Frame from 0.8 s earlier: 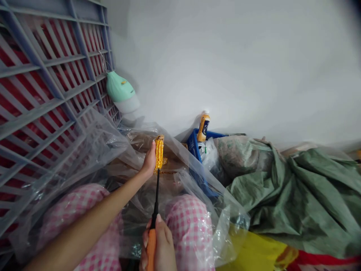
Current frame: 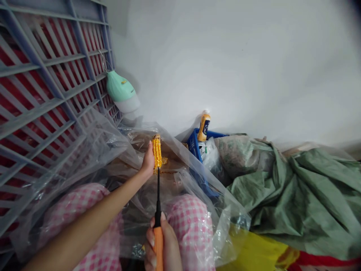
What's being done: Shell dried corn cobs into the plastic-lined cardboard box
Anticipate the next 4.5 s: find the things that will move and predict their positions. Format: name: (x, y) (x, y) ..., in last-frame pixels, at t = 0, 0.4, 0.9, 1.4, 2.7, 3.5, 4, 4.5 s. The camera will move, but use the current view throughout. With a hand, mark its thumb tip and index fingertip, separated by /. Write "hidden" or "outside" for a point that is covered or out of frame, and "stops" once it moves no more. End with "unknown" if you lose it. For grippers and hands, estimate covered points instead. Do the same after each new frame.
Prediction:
orange-handled screwdriver: (159, 218) (162, 212) (158, 211) (161, 211) (159, 209) (164, 214) (159, 209) (159, 208)
right hand: (165, 214)/(152, 224) (167, 211)/(159, 217) (158, 207)/(153, 218) (161, 207)/(155, 214) (158, 211)/(152, 221) (167, 206)/(156, 220) (159, 212)/(153, 222) (158, 209)/(152, 220)

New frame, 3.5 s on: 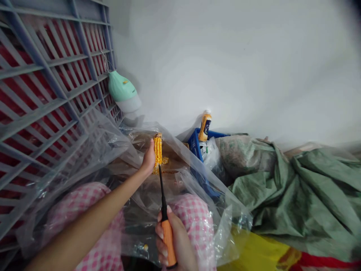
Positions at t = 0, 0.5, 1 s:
orange-handled screwdriver: (165, 213) (160, 209) (160, 207)
right hand: (168, 205)/(157, 220) (160, 211)/(154, 221) (159, 209)/(153, 220)

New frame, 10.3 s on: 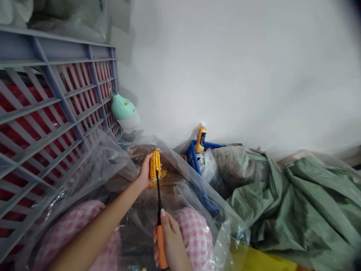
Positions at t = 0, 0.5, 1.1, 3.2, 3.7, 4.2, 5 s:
orange-handled screwdriver: (160, 215) (159, 211) (160, 213) (160, 205) (162, 201) (164, 205) (150, 208)
right hand: (164, 208)/(155, 223) (158, 209)/(155, 224) (160, 204)/(155, 219) (160, 197)/(157, 210) (160, 195)/(158, 210) (166, 196)/(158, 207) (153, 201)/(145, 215)

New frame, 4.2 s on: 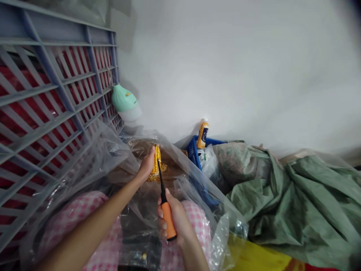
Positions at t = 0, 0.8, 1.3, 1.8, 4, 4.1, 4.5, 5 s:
orange-handled screwdriver: (164, 198) (150, 200) (162, 198) (154, 218) (152, 223) (152, 219) (154, 219) (158, 212)
right hand: (167, 189)/(159, 200) (154, 193)/(145, 207) (168, 197)/(159, 201) (160, 213)/(148, 228) (158, 215)/(146, 230) (151, 216)/(145, 226) (159, 208)/(144, 225) (159, 215)/(152, 222)

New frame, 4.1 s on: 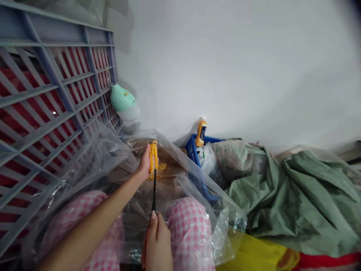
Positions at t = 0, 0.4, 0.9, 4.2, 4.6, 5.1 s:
orange-handled screwdriver: (153, 215) (155, 215) (158, 207) (206, 155) stops
right hand: (153, 212)/(147, 222) (160, 204)/(146, 221) (160, 211)/(153, 218) (163, 148)/(156, 158) (155, 150)/(150, 159) (161, 149)/(156, 163)

